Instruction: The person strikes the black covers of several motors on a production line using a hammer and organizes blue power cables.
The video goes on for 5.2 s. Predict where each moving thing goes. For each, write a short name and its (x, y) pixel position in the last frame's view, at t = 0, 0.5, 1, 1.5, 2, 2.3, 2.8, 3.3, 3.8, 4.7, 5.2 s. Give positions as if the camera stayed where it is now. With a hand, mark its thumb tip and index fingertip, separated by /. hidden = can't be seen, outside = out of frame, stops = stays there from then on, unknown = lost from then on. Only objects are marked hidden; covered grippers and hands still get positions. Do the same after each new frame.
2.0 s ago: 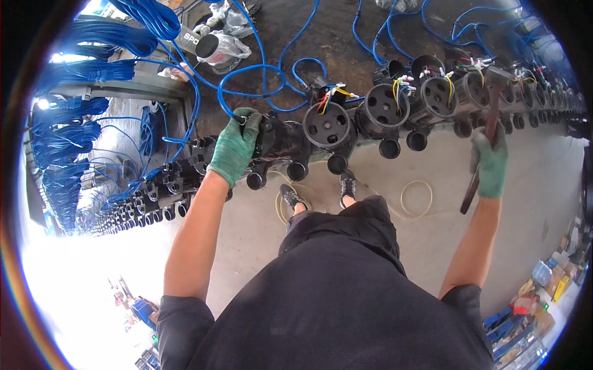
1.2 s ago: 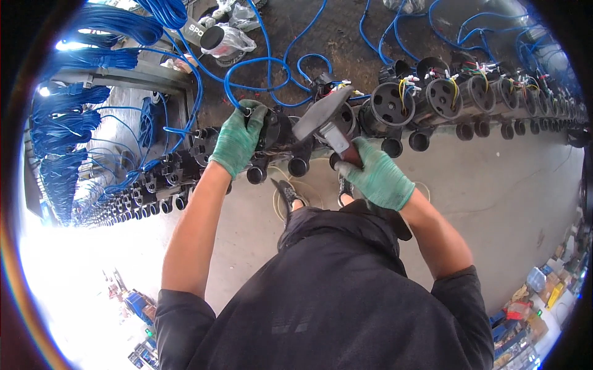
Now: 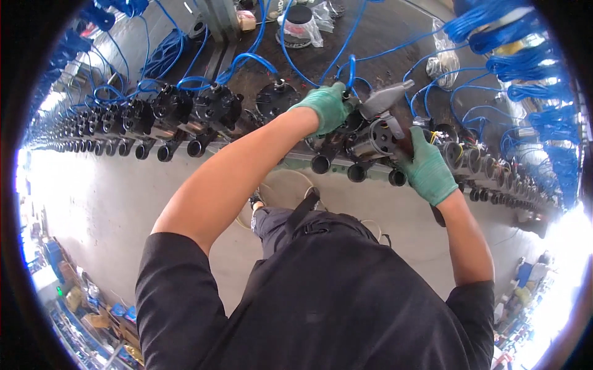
hammer with dark red handle: (400, 137) (407, 137) (394, 169) (413, 157) (401, 142) (423, 132) (367, 127) (387, 128) (390, 130) (478, 179) (488, 175)
black motor cover with blue cable: (345, 109) (351, 106) (350, 105) (352, 110) (343, 111) (340, 113) (335, 118) (338, 116) (337, 117) (318, 117) (323, 116)
left hand: (350, 104)/(337, 96) (355, 106)/(345, 98) (349, 106)/(343, 96) (352, 104)/(345, 96) (357, 128)/(339, 95) (357, 131)/(336, 98) (357, 136)/(336, 102) (354, 133)/(333, 99) (352, 134)/(331, 101) (325, 131)/(304, 96) (333, 131)/(313, 95)
right hand: (398, 151)/(406, 139) (397, 152)/(407, 140) (382, 179)/(386, 178) (397, 166)/(404, 164) (394, 154)/(404, 140) (404, 142)/(420, 132) (369, 145)/(379, 126) (383, 141)/(397, 130) (384, 140)/(400, 128) (475, 187)/(482, 188) (484, 166)/(488, 162)

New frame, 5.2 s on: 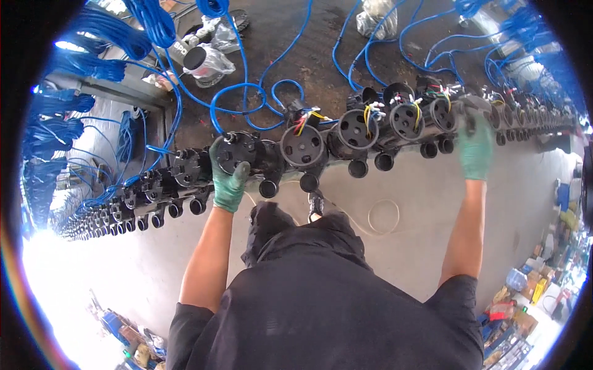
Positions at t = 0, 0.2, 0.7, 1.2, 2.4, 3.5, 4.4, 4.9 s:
hammer with dark red handle: (473, 123) (479, 140) stops
black motor cover with blue cable: (296, 115) (296, 115) (301, 116) (278, 91) (278, 112) (305, 138) (311, 138) (303, 137)
left hand: (249, 163)/(224, 135) (251, 163)/(227, 135) (267, 169)/(242, 135) (260, 128)/(261, 117) (259, 96)/(267, 93) (302, 106)/(304, 98) (308, 115)/(297, 120) (307, 114)/(298, 119)
right hand: (459, 116)/(464, 109) (341, 102)/(332, 89) (315, 104)/(312, 99) (318, 97)/(304, 68) (300, 140)/(301, 125) (327, 171)/(326, 155) (307, 144)/(306, 126) (309, 145)/(309, 125)

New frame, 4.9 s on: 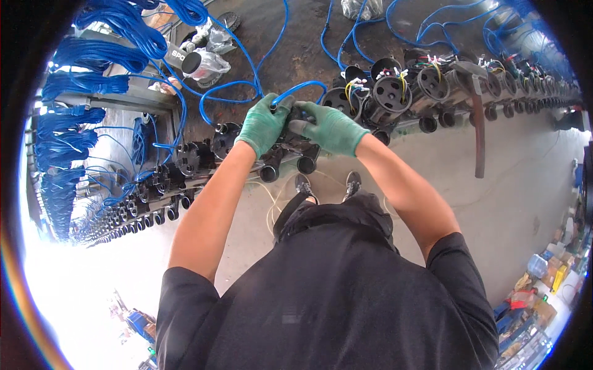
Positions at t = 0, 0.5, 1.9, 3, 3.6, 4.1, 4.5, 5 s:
hammer with dark red handle: (478, 109) (474, 95) (343, 124) (348, 128) (343, 121) (341, 122) (329, 116) (303, 125)
black motor cover with blue cable: (288, 120) (286, 126) (304, 109) (296, 115) (303, 112) (298, 116) stops
left hand: (291, 99)/(285, 104) (291, 102)/(285, 105) (307, 95)/(295, 89) (303, 116)/(289, 104) (312, 115)/(303, 98) (314, 127)/(286, 104) (317, 132)/(288, 106) (317, 132)/(291, 106)
right hand: (291, 126)/(294, 109) (465, 105)/(481, 91) (344, 140)/(353, 127) (342, 139)/(356, 134) (344, 137)/(355, 121) (337, 134)/(351, 122) (324, 130)/(336, 115) (298, 134)/(311, 119)

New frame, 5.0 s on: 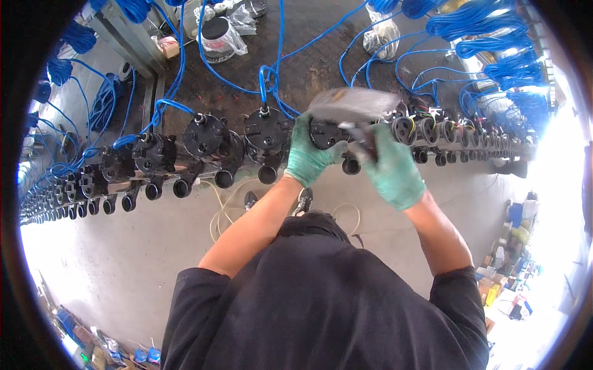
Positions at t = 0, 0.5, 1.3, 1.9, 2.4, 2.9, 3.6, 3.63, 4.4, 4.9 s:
hammer with dark red handle: (366, 141) (384, 151) (405, 160) (468, 149) (470, 158) stops
black motor cover with blue cable: (328, 132) (327, 132) (331, 131) (298, 133) (295, 132) (330, 132) stops
black motor cover with blue cable: hidden (376, 109) (376, 109) (376, 109) (376, 109) (364, 89) (358, 109) (357, 108) (358, 123) (367, 125)
left hand: (344, 148)/(318, 116) (341, 148)/(319, 116) (340, 149)/(322, 118) (322, 123)/(307, 115) (313, 113)/(303, 117) (386, 125)/(384, 113) (346, 78)/(350, 86) (346, 78)/(349, 86) (350, 108)/(347, 99) (368, 115)/(360, 105)
right hand: (355, 147)/(367, 137) (377, 162)/(388, 152) (392, 167)/(402, 163) (463, 157)/(468, 156) (446, 120)/(445, 112) (377, 88)/(368, 75) (366, 135)/(381, 115) (360, 136)/(376, 116) (382, 138)/(378, 126) (378, 129)/(369, 112)

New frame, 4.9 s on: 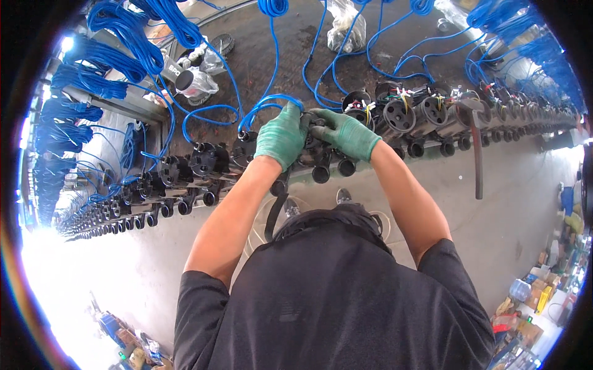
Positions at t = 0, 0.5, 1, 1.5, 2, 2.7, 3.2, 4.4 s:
hammer with dark red handle: (477, 139) (477, 139) (477, 139) (477, 139) (473, 125) (363, 175) (361, 172) (357, 128)
black motor cover with blue cable: (307, 129) (304, 131) (301, 134) (295, 138) (299, 136) (317, 127) (318, 127) (309, 127)
left hand: (305, 119)/(297, 111) (302, 114)/(295, 118) (300, 117)/(295, 121) (295, 123)/(293, 122) (301, 115)/(298, 116) (321, 111)/(312, 112) (321, 108)/(308, 112) (316, 108)/(305, 108)
right hand: (315, 131)/(310, 115) (311, 133)/(304, 119) (310, 134)/(305, 119) (408, 98)/(407, 82) (465, 134)/(472, 124) (368, 183)/(360, 167) (370, 178)/(361, 162) (354, 134)/(359, 115)

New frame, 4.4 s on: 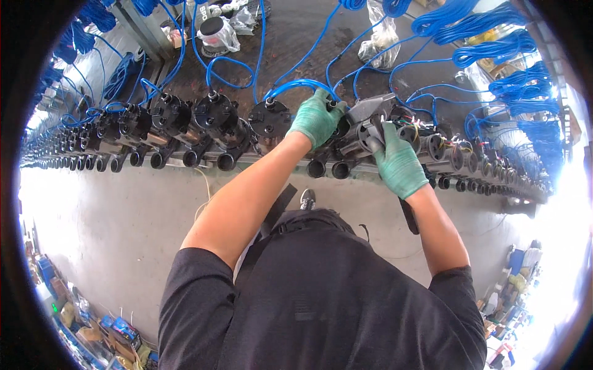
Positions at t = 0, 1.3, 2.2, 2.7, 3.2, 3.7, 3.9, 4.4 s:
hammer with dark red handle: (382, 139) (368, 114) (378, 135) (452, 181) (475, 176) (478, 185) stops
black motor cover with blue cable: (334, 121) (333, 125) (335, 128) (316, 126) (303, 125) (313, 127) (319, 126) (333, 134)
black motor cover with blue cable: (370, 114) (370, 114) (370, 114) (370, 114) (370, 114) (367, 115) (367, 111) (383, 99)
left hand: (344, 106)/(330, 102) (346, 140)/(324, 109) (332, 119)/(324, 110) (310, 111)/(317, 108) (290, 110)/(303, 110) (304, 115)/(307, 108) (314, 117)/(306, 108) (367, 75)/(371, 87)
right hand: (373, 143)/(383, 128) (350, 127)/(358, 112) (375, 144)/(386, 130) (441, 186)/(452, 185) (467, 176)/(476, 172) (375, 110)/(377, 106) (379, 108)/(378, 103) (391, 103)/(397, 89)

